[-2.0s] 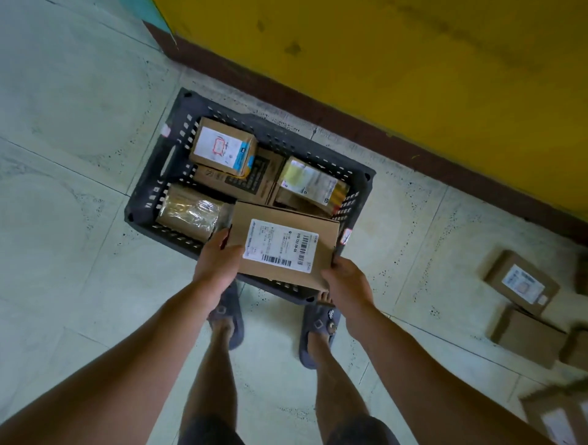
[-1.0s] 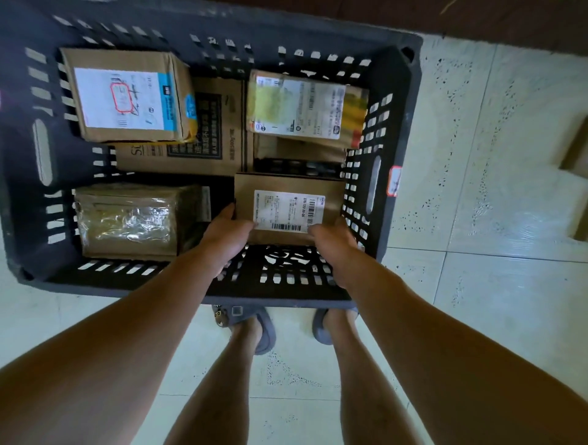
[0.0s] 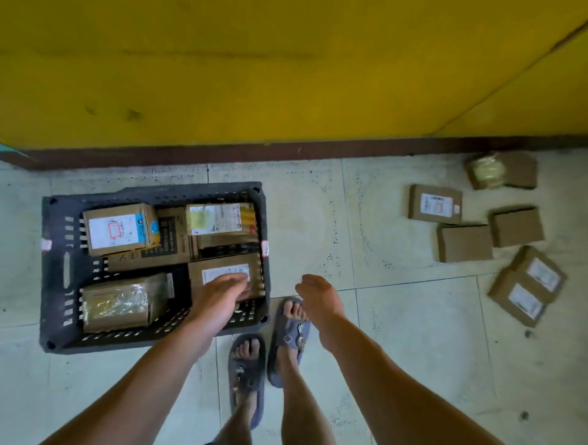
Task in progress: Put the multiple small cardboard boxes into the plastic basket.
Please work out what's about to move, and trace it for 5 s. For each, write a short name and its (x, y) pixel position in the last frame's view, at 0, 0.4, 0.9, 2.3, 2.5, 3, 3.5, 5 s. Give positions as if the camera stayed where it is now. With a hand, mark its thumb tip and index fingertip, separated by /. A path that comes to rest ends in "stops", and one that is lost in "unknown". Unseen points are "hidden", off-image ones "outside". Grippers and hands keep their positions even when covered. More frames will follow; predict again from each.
small yellow tape-wrapped parcel: (486, 171) (486, 171) (486, 171) (496, 173) (510, 182) (579, 200) (572, 237) (159, 290)
left hand: (245, 279)/(253, 276) (381, 289)/(391, 288) (568, 286)/(571, 284) (506, 163)/(492, 158) (515, 169)/(504, 169) (569, 186)/(563, 197) (557, 249)/(561, 250) (138, 299)/(148, 299)
right hand: (295, 286)/(296, 278) (425, 326)/(419, 319) outside/(587, 313) (506, 183)/(504, 180) (524, 189)/(519, 188) outside outside (189, 289)/(204, 280)

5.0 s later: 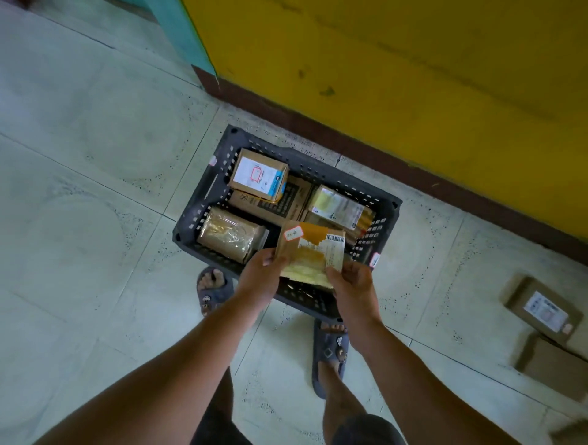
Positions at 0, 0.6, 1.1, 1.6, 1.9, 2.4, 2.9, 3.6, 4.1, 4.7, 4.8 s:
small yellow tape-wrapped parcel: (311, 253) (269, 210) (288, 218) (278, 216) (258, 207) (255, 205) (240, 198) stops
left hand: (289, 250)/(289, 253) (248, 202)/(251, 207) (241, 190)/(251, 175) (246, 187)/(253, 173) (247, 177)/(254, 172) (222, 156)/(215, 141) (221, 162)/(216, 165) (298, 242)/(303, 242) (451, 387)/(459, 393) outside outside
right hand: (327, 265)/(337, 263) (279, 208)/(295, 204) (296, 219)/(307, 216) (286, 214)/(296, 211) (266, 206)/(280, 204) (262, 209)/(274, 202) (243, 200)/(253, 196) (318, 262)/(317, 254) (472, 440)/(468, 422) outside outside

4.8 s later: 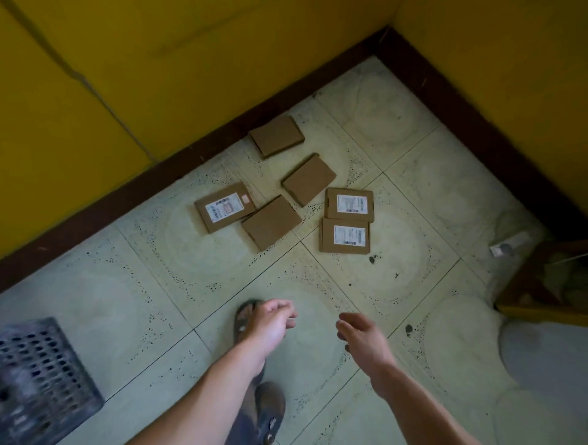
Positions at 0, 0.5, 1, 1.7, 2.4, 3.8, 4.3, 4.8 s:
flat brown box with white label: (345, 236) (345, 236) (345, 236) (359, 223) (256, 258) outside outside outside
left hand: (290, 306)/(298, 304) (330, 227)/(334, 226) (332, 233)/(323, 232) (339, 220)/(328, 213) (241, 306)/(221, 292) outside outside outside
right hand: (338, 323)/(336, 316) (372, 240)/(371, 240) (363, 239)/(366, 237) (390, 226)/(389, 220) (294, 232)/(286, 224) outside outside outside

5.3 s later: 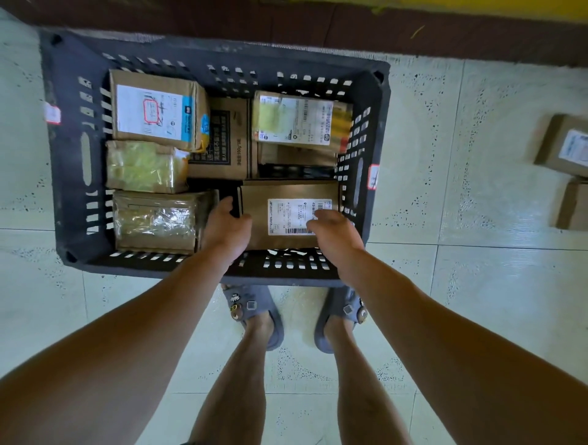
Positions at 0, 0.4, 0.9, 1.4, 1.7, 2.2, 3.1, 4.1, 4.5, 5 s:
flat brown box with white label: (574, 206) (574, 206) (574, 206) (574, 206) (574, 206) (574, 206) outside outside outside (501, 441)
left hand: (248, 215)/(238, 196) (380, 213)/(389, 207) outside outside outside outside outside outside outside outside
right hand: (310, 227)/(308, 212) (441, 231)/(427, 217) outside outside outside outside outside outside outside outside

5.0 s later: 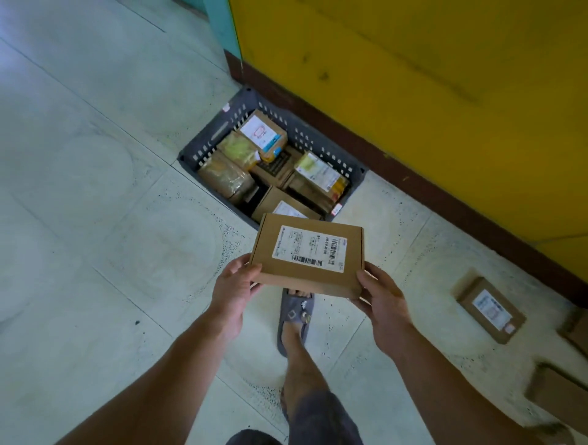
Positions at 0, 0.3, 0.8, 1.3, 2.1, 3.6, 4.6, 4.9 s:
flat brown box with white label: (308, 253) (289, 192) (280, 183) (288, 206) (287, 203) (284, 212) stops
left hand: (261, 265)/(260, 254) (251, 199)/(254, 190) (246, 177)/(254, 177) (259, 197)/(264, 193) (283, 192)/(295, 176) (512, 324)/(514, 327) (491, 312)/(477, 295) (485, 305)/(477, 297)
right hand: (360, 273)/(356, 264) (329, 214)/(329, 206) (302, 199)/(299, 196) (293, 227)/(294, 232) (299, 205)/(312, 193) (549, 388)/(545, 381) (526, 352)/(525, 348) (511, 337)/(506, 332)

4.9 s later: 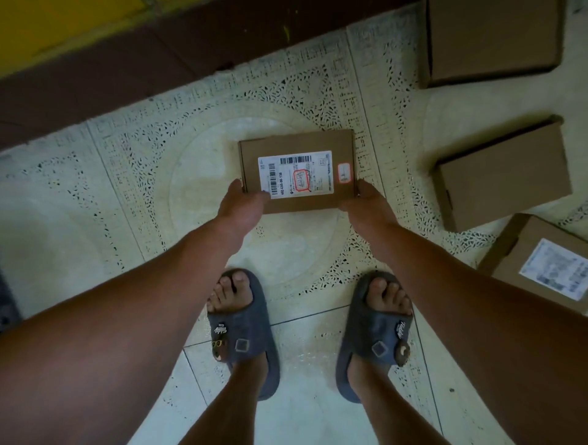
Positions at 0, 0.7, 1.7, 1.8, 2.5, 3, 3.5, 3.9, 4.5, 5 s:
flat brown box with red-marked label and small sticker: (298, 172) (260, 305) hidden hidden outside outside outside outside outside outside
left hand: (266, 192)/(258, 183) (55, 443)/outside unknown
right hand: (342, 198)/(337, 191) outside/(381, 443) unknown

